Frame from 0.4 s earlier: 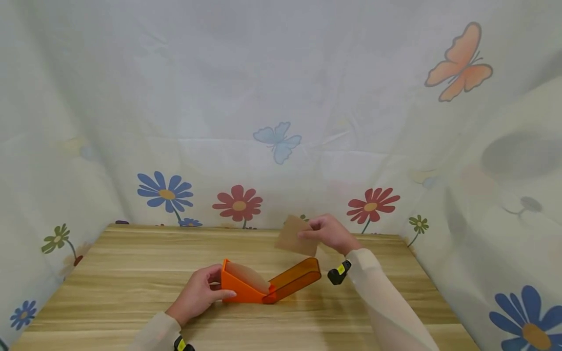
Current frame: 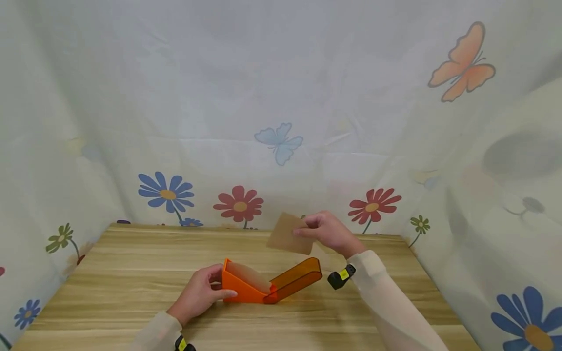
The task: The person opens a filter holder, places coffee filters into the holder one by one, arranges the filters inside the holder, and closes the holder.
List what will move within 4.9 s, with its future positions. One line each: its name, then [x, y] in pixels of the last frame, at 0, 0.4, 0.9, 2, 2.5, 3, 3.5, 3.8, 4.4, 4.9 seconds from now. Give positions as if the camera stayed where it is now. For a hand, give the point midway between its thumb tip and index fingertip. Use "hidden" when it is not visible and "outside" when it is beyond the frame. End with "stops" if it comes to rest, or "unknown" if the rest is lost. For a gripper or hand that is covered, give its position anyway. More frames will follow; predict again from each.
brown paper coffee filter: [290, 234] [281, 238] [271, 249] [263, 256] [259, 260] [254, 266] [250, 270] [248, 272] [249, 278] [247, 279]
right hand: [303, 234] [295, 238] [284, 249] [280, 255] [273, 258] [262, 265] [260, 271] [260, 274] [258, 280] [260, 283]

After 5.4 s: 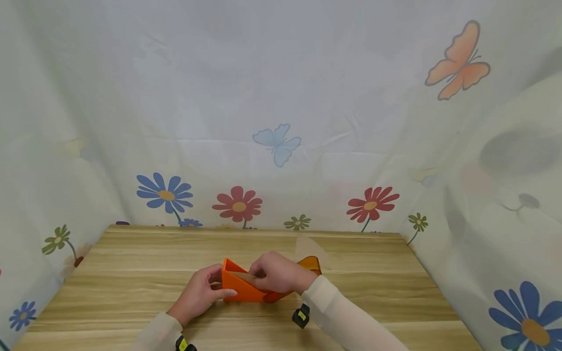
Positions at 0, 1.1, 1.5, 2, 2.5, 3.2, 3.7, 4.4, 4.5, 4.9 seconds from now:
right hand: [257, 282] [287, 236] [306, 229] [315, 236] [313, 240] [312, 245] stops

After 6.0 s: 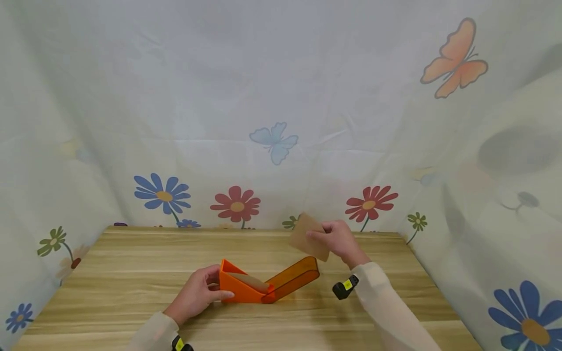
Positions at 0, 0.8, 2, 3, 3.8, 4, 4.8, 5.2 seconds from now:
brown paper coffee filter: [308, 237] [294, 231] [271, 248] [260, 255] [251, 264] [250, 266] [245, 269] [245, 269]
right hand: [313, 235] [305, 233] [275, 247] [266, 254] [260, 262] [262, 265] [253, 269] [254, 270]

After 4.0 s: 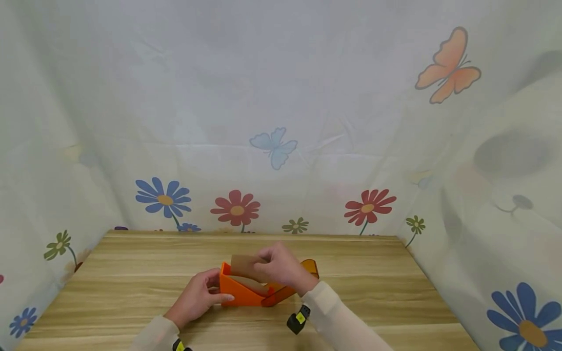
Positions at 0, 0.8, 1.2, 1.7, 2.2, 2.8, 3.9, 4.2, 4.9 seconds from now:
brown paper coffee filter: [251, 268] [246, 271] [246, 271] [245, 274] [245, 279] [244, 280] hidden hidden hidden
right hand: [262, 267] [254, 271] [254, 272] [251, 275] [250, 277] [250, 289] [276, 263] [287, 267] [309, 267]

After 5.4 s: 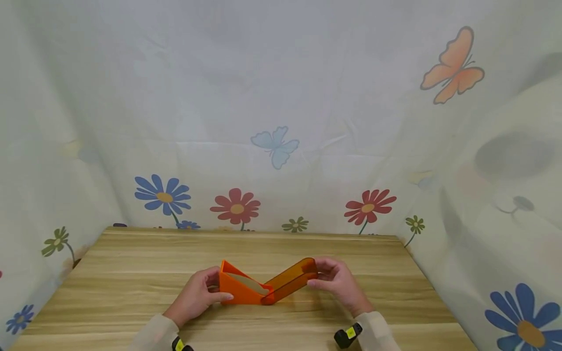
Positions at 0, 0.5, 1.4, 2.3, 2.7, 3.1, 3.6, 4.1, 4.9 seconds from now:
right hand: [310, 269] [303, 265] [278, 266] [265, 269] [260, 268] [256, 268] [250, 270] stops

